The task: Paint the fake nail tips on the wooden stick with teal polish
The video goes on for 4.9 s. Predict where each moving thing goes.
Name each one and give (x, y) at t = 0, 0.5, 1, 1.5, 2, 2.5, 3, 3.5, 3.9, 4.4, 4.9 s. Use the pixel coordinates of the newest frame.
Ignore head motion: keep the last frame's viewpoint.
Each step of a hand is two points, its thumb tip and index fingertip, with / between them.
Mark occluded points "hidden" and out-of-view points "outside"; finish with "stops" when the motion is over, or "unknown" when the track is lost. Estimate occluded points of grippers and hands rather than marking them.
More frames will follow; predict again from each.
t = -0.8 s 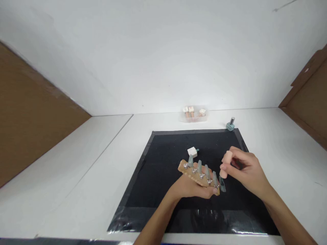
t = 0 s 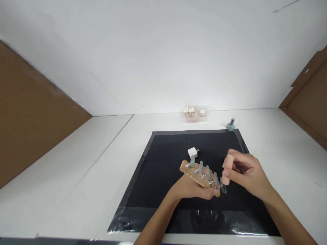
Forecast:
wooden stick with fake nail tips: (201, 177) (201, 177) (201, 177) (200, 177) (198, 177) (197, 177) (198, 176) (197, 176) (195, 173) (195, 174) (192, 174)
nail polish brush with pink handle: (227, 171) (230, 168) (233, 161) (234, 158) (231, 162) (235, 165) (236, 163) (239, 163) (239, 173) (239, 168) (234, 170)
left hand: (218, 195)/(212, 191) (217, 194)/(212, 193) (219, 195)/(217, 194) (218, 193)/(218, 190) (217, 193)/(215, 187) (218, 194)/(215, 188) (219, 194)/(215, 188) (219, 193)/(216, 188) (216, 185)/(212, 180) (216, 187)/(211, 183) (212, 189)/(210, 183)
right hand: (219, 168)/(229, 182) (221, 162)/(232, 177) (225, 156)/(234, 170) (227, 152)/(233, 167) (226, 159)/(229, 173) (234, 164)/(232, 173) (232, 161)/(231, 172) (237, 161)/(234, 172) (231, 172)/(235, 184) (234, 166)/(233, 168) (230, 169)/(228, 167)

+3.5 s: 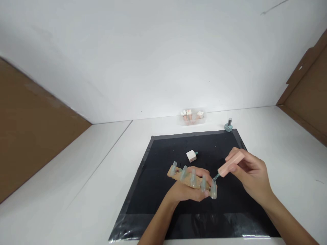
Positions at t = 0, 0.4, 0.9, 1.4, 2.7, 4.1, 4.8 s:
wooden stick with fake nail tips: (192, 180) (189, 177) (189, 178) (185, 178) (189, 179) (193, 181) (194, 180)
nail polish brush with pink handle: (230, 165) (229, 175) (230, 170) (225, 172) (226, 168) (222, 172) (223, 166)
left hand: (212, 196)/(211, 191) (209, 189)/(206, 183) (208, 191)/(206, 186) (204, 193)/(204, 186) (208, 192)/(205, 186) (212, 198)/(212, 194) (212, 195)/(212, 193)
right hand: (227, 163)/(226, 174) (222, 175)/(226, 187) (225, 168)/(225, 170) (221, 172)/(219, 170) (222, 166)/(223, 163) (214, 169)/(217, 173) (215, 163)/(221, 173)

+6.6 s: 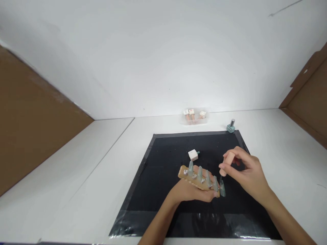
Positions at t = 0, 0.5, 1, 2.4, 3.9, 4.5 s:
nail polish brush with pink handle: (227, 165) (230, 169) (230, 173) (233, 169) (240, 163) (238, 169)
right hand: (221, 161)/(228, 172) (222, 165)/(229, 174) (223, 174)/(226, 177) (225, 170)/(228, 171) (237, 167)/(236, 162) (235, 169)/(234, 163)

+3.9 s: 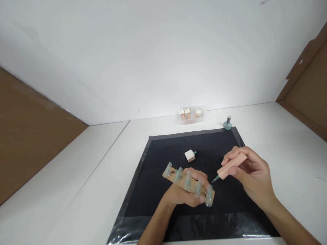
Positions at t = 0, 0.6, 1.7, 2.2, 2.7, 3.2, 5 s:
nail polish brush with pink handle: (231, 166) (229, 173) (232, 172) (232, 171) (231, 172) (233, 171) (228, 179)
right hand: (227, 171)/(228, 164) (226, 174)/(226, 166) (229, 179)/(228, 168) (228, 177)/(228, 172) (229, 179)/(229, 169) (230, 175)/(228, 167) (222, 185)/(222, 180)

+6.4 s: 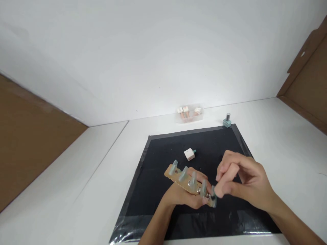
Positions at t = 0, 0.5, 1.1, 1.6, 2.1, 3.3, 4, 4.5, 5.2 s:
wooden stick with fake nail tips: (190, 184) (186, 185) (187, 185) (188, 187) (188, 188) (184, 189) (182, 189) (181, 188) (192, 177)
nail polish brush with pink handle: (226, 180) (226, 187) (223, 177) (224, 173) (218, 171) (216, 175) (219, 175) (225, 165) (225, 160)
left hand: (210, 203)/(206, 200) (208, 207)/(202, 201) (208, 208)/(204, 202) (208, 211)/(206, 205) (204, 210)/(203, 204) (201, 213)/(203, 206) (204, 215)/(202, 206) (202, 205)/(203, 196) (202, 182)/(197, 176)
right hand: (216, 185)/(220, 182) (220, 193)/(222, 188) (218, 185)/(219, 181) (217, 178)/(218, 177) (209, 170)/(215, 175) (210, 174)/(212, 170) (216, 178)/(218, 173) (218, 162)/(222, 159) (220, 154)/(224, 159)

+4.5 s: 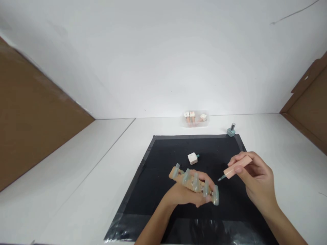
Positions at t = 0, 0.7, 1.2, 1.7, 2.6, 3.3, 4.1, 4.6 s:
wooden stick with fake nail tips: (194, 185) (203, 177) (199, 175) (203, 182) (204, 184) (206, 183) (201, 188) (203, 188)
nail polish brush with pink handle: (237, 167) (236, 164) (240, 162) (232, 167) (227, 175) (227, 177) (232, 170) (227, 182)
left hand: (214, 200)/(213, 195) (213, 182)/(207, 177) (212, 180)/(207, 173) (217, 191)/(211, 186) (214, 200)/(213, 189) (215, 198)/(214, 188) (211, 204)/(209, 192) (212, 205)/(211, 193)
right hand: (231, 164)/(234, 162) (232, 158)/(234, 163) (236, 156)/(237, 160) (227, 167)/(229, 166) (220, 174)/(223, 174) (219, 177)/(222, 175) (227, 169)/(228, 166) (220, 181)/(224, 182)

